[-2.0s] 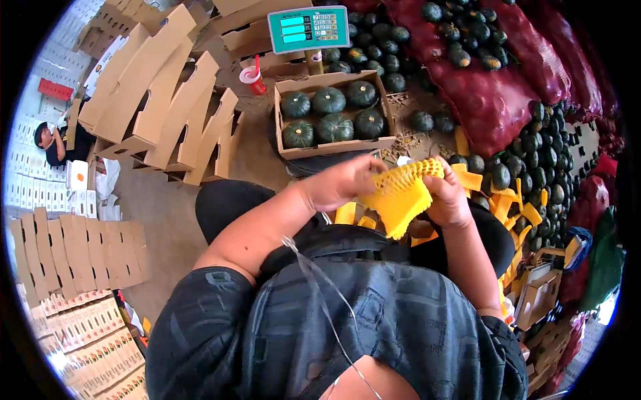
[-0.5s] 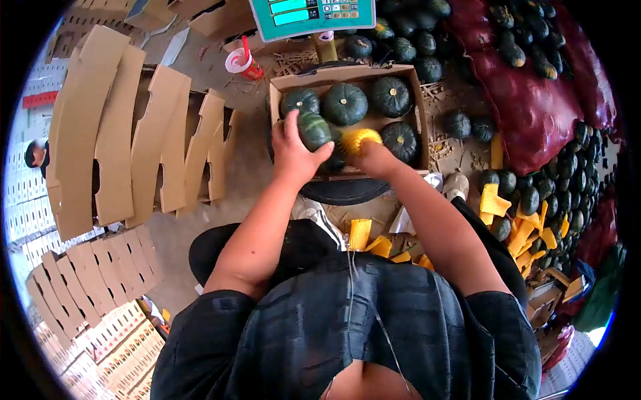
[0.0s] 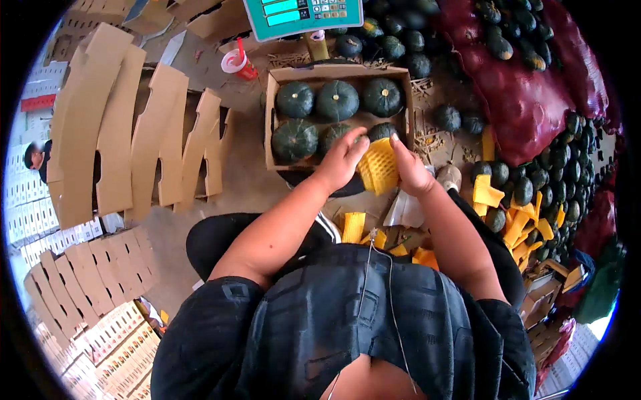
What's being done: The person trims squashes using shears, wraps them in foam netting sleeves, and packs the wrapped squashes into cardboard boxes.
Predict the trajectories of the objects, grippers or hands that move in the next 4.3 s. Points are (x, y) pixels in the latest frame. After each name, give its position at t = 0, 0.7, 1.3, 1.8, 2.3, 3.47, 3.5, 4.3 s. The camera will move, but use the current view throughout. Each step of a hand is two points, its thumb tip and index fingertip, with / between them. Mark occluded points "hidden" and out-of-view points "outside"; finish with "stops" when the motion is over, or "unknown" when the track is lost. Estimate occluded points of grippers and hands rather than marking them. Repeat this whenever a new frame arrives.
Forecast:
dark green squash: (295, 140) (287, 141) (307, 127) (307, 127) (362, 234) (359, 235) (350, 227) (315, 212)
yellow foam net sleeve: (379, 166) (409, 215) (377, 194) (394, 192) (429, 187) (460, 248) (436, 274) (310, 219)
left hand: (363, 139)/(367, 132) (334, 139)/(314, 115) (319, 146)/(300, 112) (297, 123)/(292, 112) (296, 180)/(372, 174) (285, 194)/(369, 178) (277, 192)/(363, 173) (250, 205)/(311, 157)
right hand: (393, 135)/(371, 149) (446, 207)/(406, 188) (387, 183)/(372, 182) (397, 193)/(390, 178) (404, 219)/(407, 169) (451, 265)/(436, 234) (438, 298)/(419, 266) (369, 247)/(387, 193)

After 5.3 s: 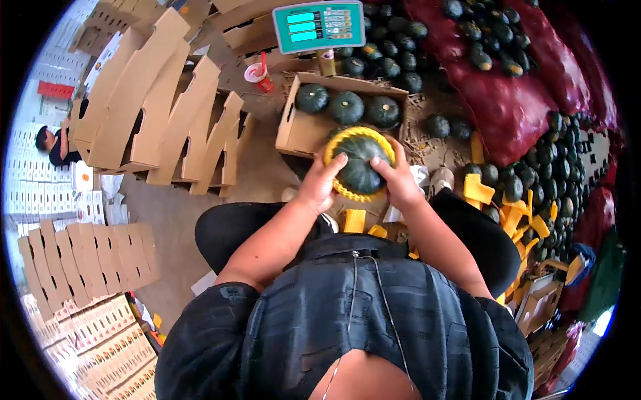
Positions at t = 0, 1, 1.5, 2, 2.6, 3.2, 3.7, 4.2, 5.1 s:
dark green squash: (359, 163) (309, 147) (320, 148) (312, 137) stops
yellow foam net sleeve: (359, 163) (309, 147) (321, 149) (312, 138) stops
yellow foam net sleeve: (354, 221) (354, 221) (354, 221) (354, 221) (354, 221) (350, 229) (352, 230) (365, 216) (373, 178)
left hand: (344, 155)/(345, 142) (294, 167)/(287, 160) (314, 168)/(297, 141) (318, 158)/(314, 149) (320, 172)/(319, 156) (313, 182)/(310, 167) (314, 187)/(311, 170) (316, 175)/(314, 160) (353, 159)/(349, 149)
right hand: (374, 157)/(382, 138) (313, 144)/(330, 147) (361, 229)/(350, 216) (364, 222)/(357, 216) (355, 224)/(355, 220) (350, 237)/(350, 233) (354, 235)/(353, 229) (367, 207)/(370, 196) (415, 154)/(401, 153)

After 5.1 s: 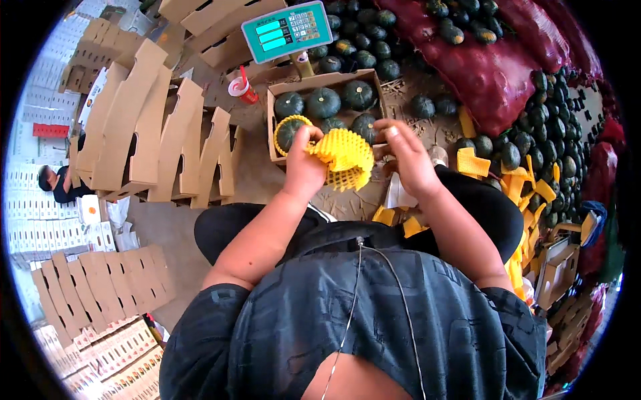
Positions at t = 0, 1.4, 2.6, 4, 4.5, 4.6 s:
dark green squash: (332, 127) (359, 130) (359, 129) (366, 151) (343, 132) (324, 123)
yellow foam net sleeve: (344, 158) (396, 130) (359, 126) (365, 150) (338, 132) (318, 123)
left hand: (332, 148)/(325, 139) (339, 116)/(346, 105) (340, 136)/(342, 104) (353, 155)/(348, 120) (319, 137)/(312, 121) (314, 148)/(309, 125)
right hand: (387, 131)/(376, 133) (418, 119)/(385, 118) (367, 146)/(373, 115) (391, 119)/(375, 119) (337, 149)/(341, 108) (321, 142)/(327, 106)

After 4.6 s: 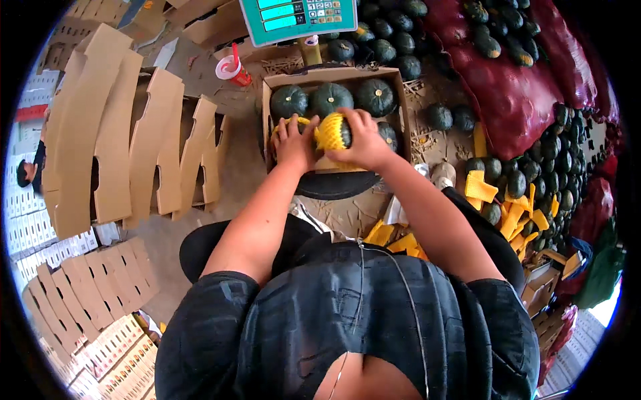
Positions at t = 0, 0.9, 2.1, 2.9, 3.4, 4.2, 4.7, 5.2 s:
dark green squash: (386, 137) (386, 137) (386, 137) (386, 137) (386, 137) (387, 128) (422, 161) (371, 168)
yellow foam net sleeve: (332, 134) (346, 138) (346, 138) (346, 138) (346, 138) (346, 138) hidden hidden
yellow foam net sleeve: (380, 233) (372, 242) (377, 217) (408, 193) (402, 194) (458, 180) (459, 180) (450, 202)
left hand: (318, 152)/(315, 124) (313, 152)/(312, 125) (371, 188)/(368, 172) (372, 181)/(374, 166) (390, 166)/(403, 170) (391, 147)/(379, 107) (383, 132)/(400, 118) (322, 130)/(390, 128)
right hand: (331, 156)/(343, 109) (389, 241)/(383, 236) (387, 211)/(382, 170) (442, 206)/(460, 196) (440, 171)/(416, 169) (475, 173)/(462, 161) (476, 188)/(448, 154) (472, 197)/(448, 179)

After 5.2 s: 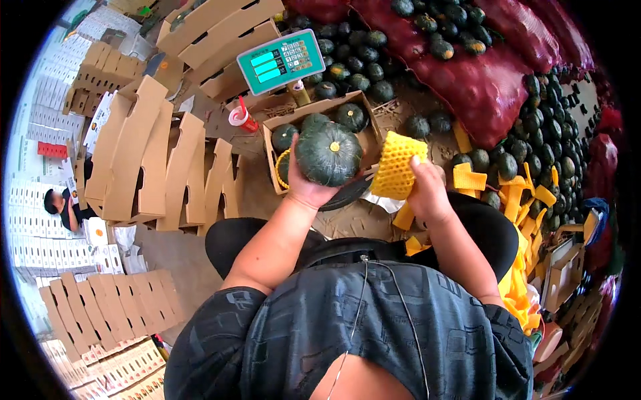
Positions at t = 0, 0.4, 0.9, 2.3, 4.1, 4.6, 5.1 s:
dark green squash: (329, 153) (354, 153) (351, 158) (372, 149) (361, 144) (360, 151) (364, 151)
yellow foam net sleeve: (399, 166) (394, 159) (408, 162) (372, 150) (356, 142) (358, 150) (365, 150)
left hand: (294, 135)/(339, 125) (317, 134)/(343, 128) (317, 136)/(364, 131) (360, 165)/(353, 128) (352, 173)/(346, 150) (344, 177)/(344, 153) (345, 168)/(343, 156)
right hand: (413, 155)/(393, 150) (362, 192)/(374, 148) (414, 148)/(394, 144) (408, 140)/(400, 125) (361, 164)/(356, 131) (357, 166)/(351, 146) (403, 227)/(401, 222)

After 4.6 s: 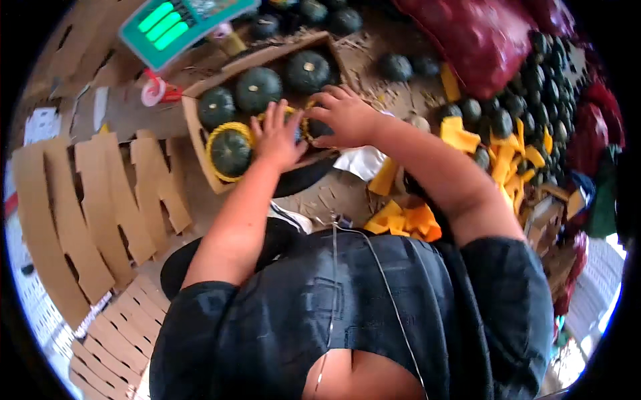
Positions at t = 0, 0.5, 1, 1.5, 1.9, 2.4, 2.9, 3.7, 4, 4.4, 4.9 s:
dark green squash: (307, 71) (307, 71) (307, 71) (307, 71) (307, 71) (307, 71) (307, 71) (310, 75) (320, 109) (302, 133) (315, 138)
yellow foam net sleeve: (384, 177) (388, 163) (344, 255) (345, 289) (344, 291) (342, 208) (387, 240) (397, 155) (405, 145) (374, 164) (340, 165)
left hand: (302, 146)/(299, 114) (303, 144)/(299, 129) (329, 183)/(330, 180) (349, 207)/(348, 198) (312, 196)/(315, 196) (313, 186)/(309, 180) (358, 185)/(366, 180) (303, 67)/(303, 57) (275, 103)/(322, 83) (245, 124)/(268, 87) (343, 174)/(280, 93)
right hand: (320, 140)/(308, 110) (379, 189)/(375, 181) (360, 216)/(355, 192) (371, 261)/(361, 235) (371, 287)/(348, 253) (397, 199)/(379, 185) (419, 175)/(369, 211) (415, 160)/(376, 145) (411, 153)/(386, 114) (402, 157)/(355, 114) (344, 200)/(324, 164)

